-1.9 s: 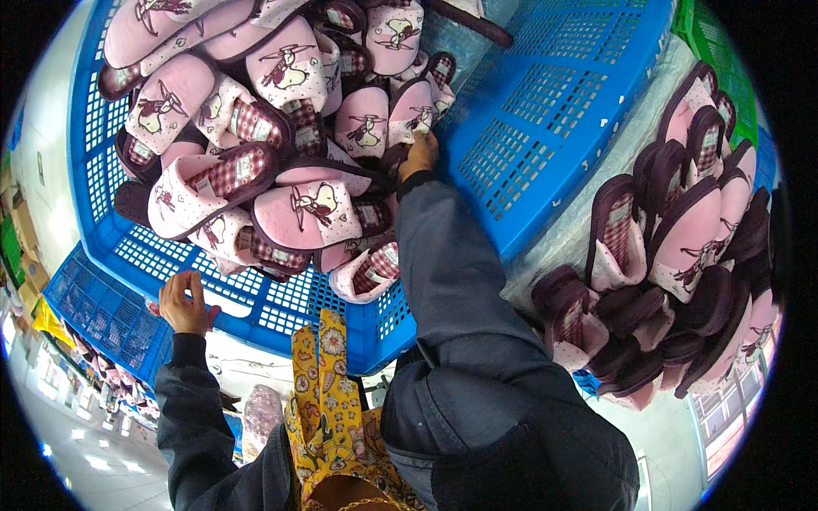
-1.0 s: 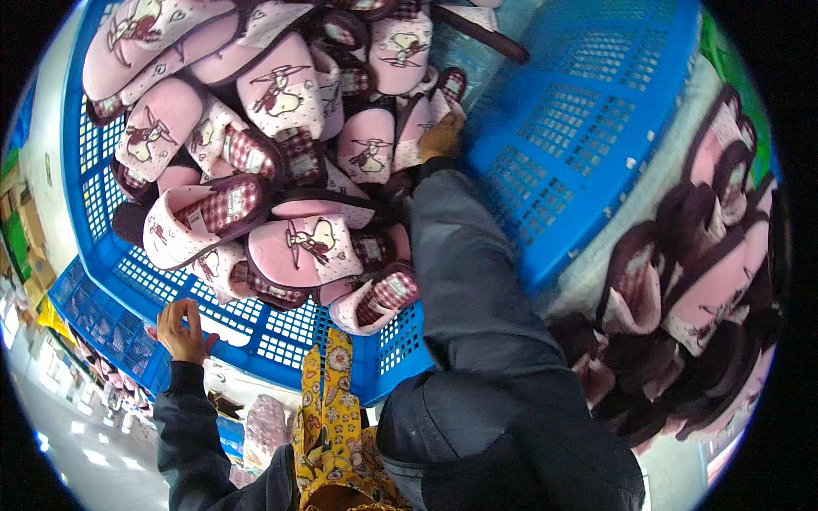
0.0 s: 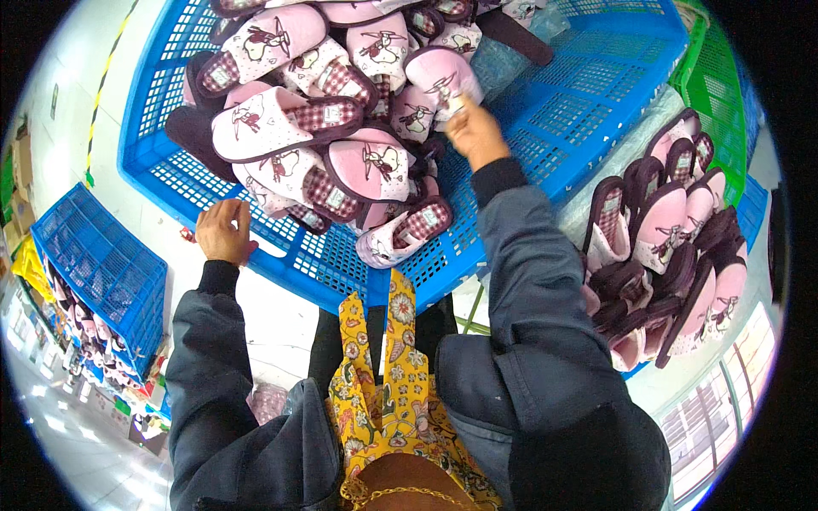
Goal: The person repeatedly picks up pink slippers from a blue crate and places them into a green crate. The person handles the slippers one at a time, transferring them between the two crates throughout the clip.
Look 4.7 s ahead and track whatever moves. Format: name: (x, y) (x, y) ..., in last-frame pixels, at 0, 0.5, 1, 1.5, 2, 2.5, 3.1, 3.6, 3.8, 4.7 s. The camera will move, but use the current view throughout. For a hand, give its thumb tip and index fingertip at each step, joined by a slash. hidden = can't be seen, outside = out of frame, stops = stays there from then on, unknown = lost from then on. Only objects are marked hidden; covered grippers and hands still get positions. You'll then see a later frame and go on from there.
pink cartoon slipper: (444, 82) (413, 123) (432, 153) (636, 385) (714, 361) (709, 328) hidden hidden hidden hidden
pink cartoon slipper: (372, 169) (372, 169) (359, 166) (465, 383) (710, 323) (699, 299) (690, 308) stops
pink cartoon slipper: (456, 42) (456, 42) (456, 42) (456, 42) (456, 42) (456, 42) (456, 42) (456, 42) (456, 42) (445, 54)
left hand: (245, 205)/(240, 209) (247, 206)/(241, 208) (253, 198)/(245, 202) (413, 391)/(464, 330) (598, 379)/(597, 362) (423, 281)/(423, 277) (260, 202)/(254, 195) (240, 201)/(236, 203) (238, 205)/(234, 208) (231, 214)/(227, 216)
right hand: (463, 92)/(461, 98) (413, 156)/(414, 158) (399, 163)/(394, 160) (559, 432)/(573, 418) (707, 357)/(707, 357) (689, 339)/(685, 330) (458, 208)/(450, 199) (396, 107)/(401, 102) (406, 80)/(403, 81) (463, 49)/(465, 36)

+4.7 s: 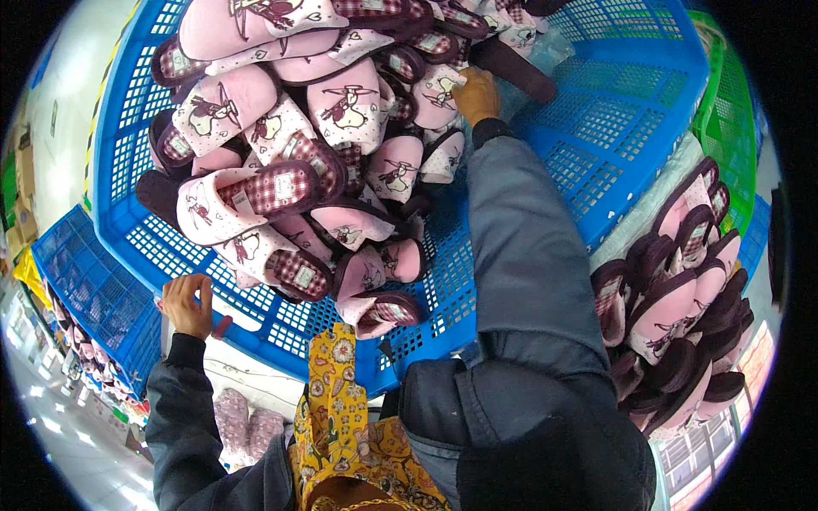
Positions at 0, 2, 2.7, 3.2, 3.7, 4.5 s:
pink cartoon slipper: (437, 96) (489, 149) (423, 169) (428, 160) (424, 172) (424, 172)
right hand: (458, 89)/(462, 72) (471, 148)/(481, 147) (455, 166)/(450, 173) (451, 174)/(441, 177) (465, 158)/(468, 166) (418, 105)/(422, 103)

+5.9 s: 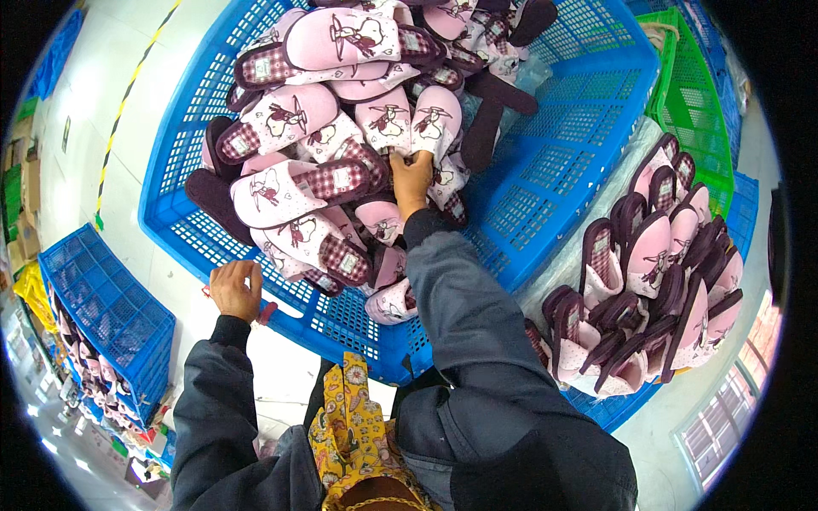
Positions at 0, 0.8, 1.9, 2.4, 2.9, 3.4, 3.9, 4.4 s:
pink cartoon slipper: (435, 125) (575, 250) (697, 319) (705, 341) hidden hidden hidden hidden
pink cartoon slipper: (385, 124) (438, 265) (684, 309) (697, 333) hidden hidden hidden hidden
pink cartoon slipper: (358, 38) (358, 38) (358, 38) (358, 38) (358, 38) (358, 38) (354, 40) (275, 134)
left hand: (257, 266)/(253, 270) (265, 259)/(256, 258) (314, 334)/(320, 330) (348, 332)/(342, 330) (326, 306)/(320, 301) (249, 253)/(247, 256) stops
right hand: (394, 156)/(411, 144) (500, 282)/(510, 263) (678, 321)/(678, 315) (664, 367)/(666, 363) (563, 373)/(560, 362) (426, 159)/(426, 157) (400, 58)/(408, 46) (325, 161)/(320, 145)

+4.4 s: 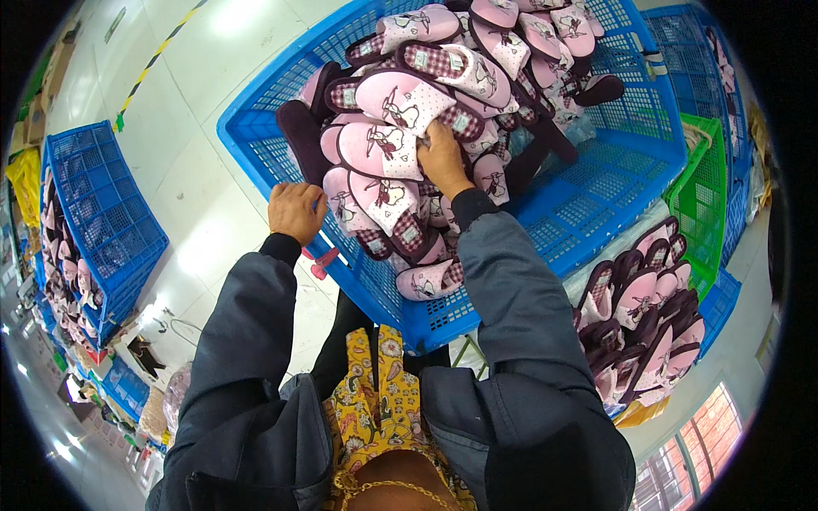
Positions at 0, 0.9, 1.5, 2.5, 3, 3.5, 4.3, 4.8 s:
pink cartoon slipper: (415, 105) (649, 429) (652, 397) hidden hidden hidden hidden hidden
pink cartoon slipper: (386, 151) (604, 420) (635, 383) hidden hidden hidden hidden hidden
pink cartoon slipper: hidden hidden hidden (485, 104) (485, 104) (485, 104) (502, 180) (494, 135)
pink cartoon slipper: (456, 70) (456, 70) (456, 70) (456, 70) (456, 70) (456, 70) (456, 70) (471, 85)
left hand: (323, 197)/(318, 196) (315, 192)/(308, 188) (363, 277)/(357, 273) (331, 206)/(325, 204) (319, 183)/(313, 184) (314, 185)/(307, 186) stops
right hand: (422, 141)/(424, 127) (603, 418)/(618, 416) (634, 385)/(641, 383) (491, 306)/(492, 301) (453, 158)/(456, 156) (465, 125)/(472, 123) (531, 169)/(521, 178) (483, 132)/(476, 134)

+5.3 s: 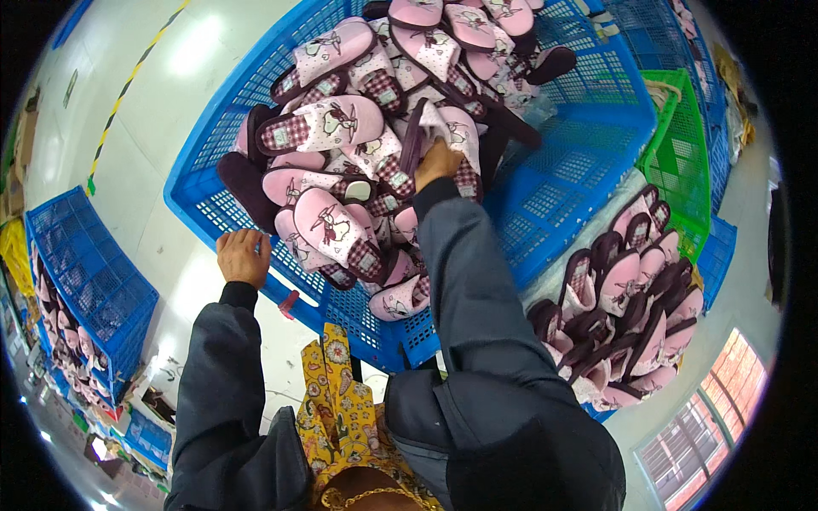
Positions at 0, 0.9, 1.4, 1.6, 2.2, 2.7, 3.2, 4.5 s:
pink cartoon slipper: (460, 147) (607, 408) (687, 391) (676, 354) hidden hidden hidden hidden
pink cartoon slipper: (423, 134) (557, 452) (677, 435) (672, 387) hidden hidden hidden hidden
left hand: (265, 236)/(258, 238) (501, 395)/(530, 342) (608, 409)/(605, 381) (565, 385)/(557, 359) (388, 300)/(385, 297) (289, 245)/(282, 239) (270, 241)/(266, 242) (262, 246)/(259, 247)
right hand: (435, 138)/(438, 142) (542, 414)/(567, 408) (665, 391)/(668, 388) (660, 356)/(663, 352) (640, 407)/(645, 402) (455, 282)/(454, 275) (441, 186)/(444, 186) (390, 159)/(390, 150)

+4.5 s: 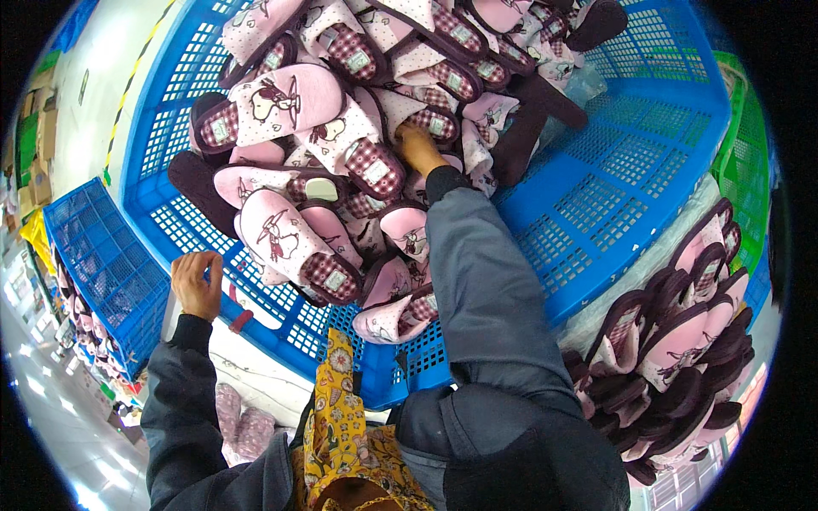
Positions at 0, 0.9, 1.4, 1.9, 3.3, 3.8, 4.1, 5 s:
pink cartoon slipper: (415, 118) (328, 154) (292, 123) outside (578, 499) (644, 461) (666, 432) (665, 423)
pink cartoon slipper: (271, 107) (271, 107) (258, 121) (196, 409) (563, 483) (638, 445) (662, 417) (658, 415)
left hand: (217, 258)/(214, 259) (229, 255)/(227, 254) (234, 256)/(230, 259) (213, 250)/(235, 227) (429, 408)/(424, 393) (353, 384)/(346, 371) (386, 435)/(378, 427) (411, 426)/(405, 419)
right hand: (393, 142)/(394, 132) (334, 160)/(335, 170) (288, 125)/(313, 130) (297, 366)/(285, 350) (558, 464)/(565, 459) (632, 430)/(635, 425) (655, 401)/(656, 398) (586, 430)/(585, 425)

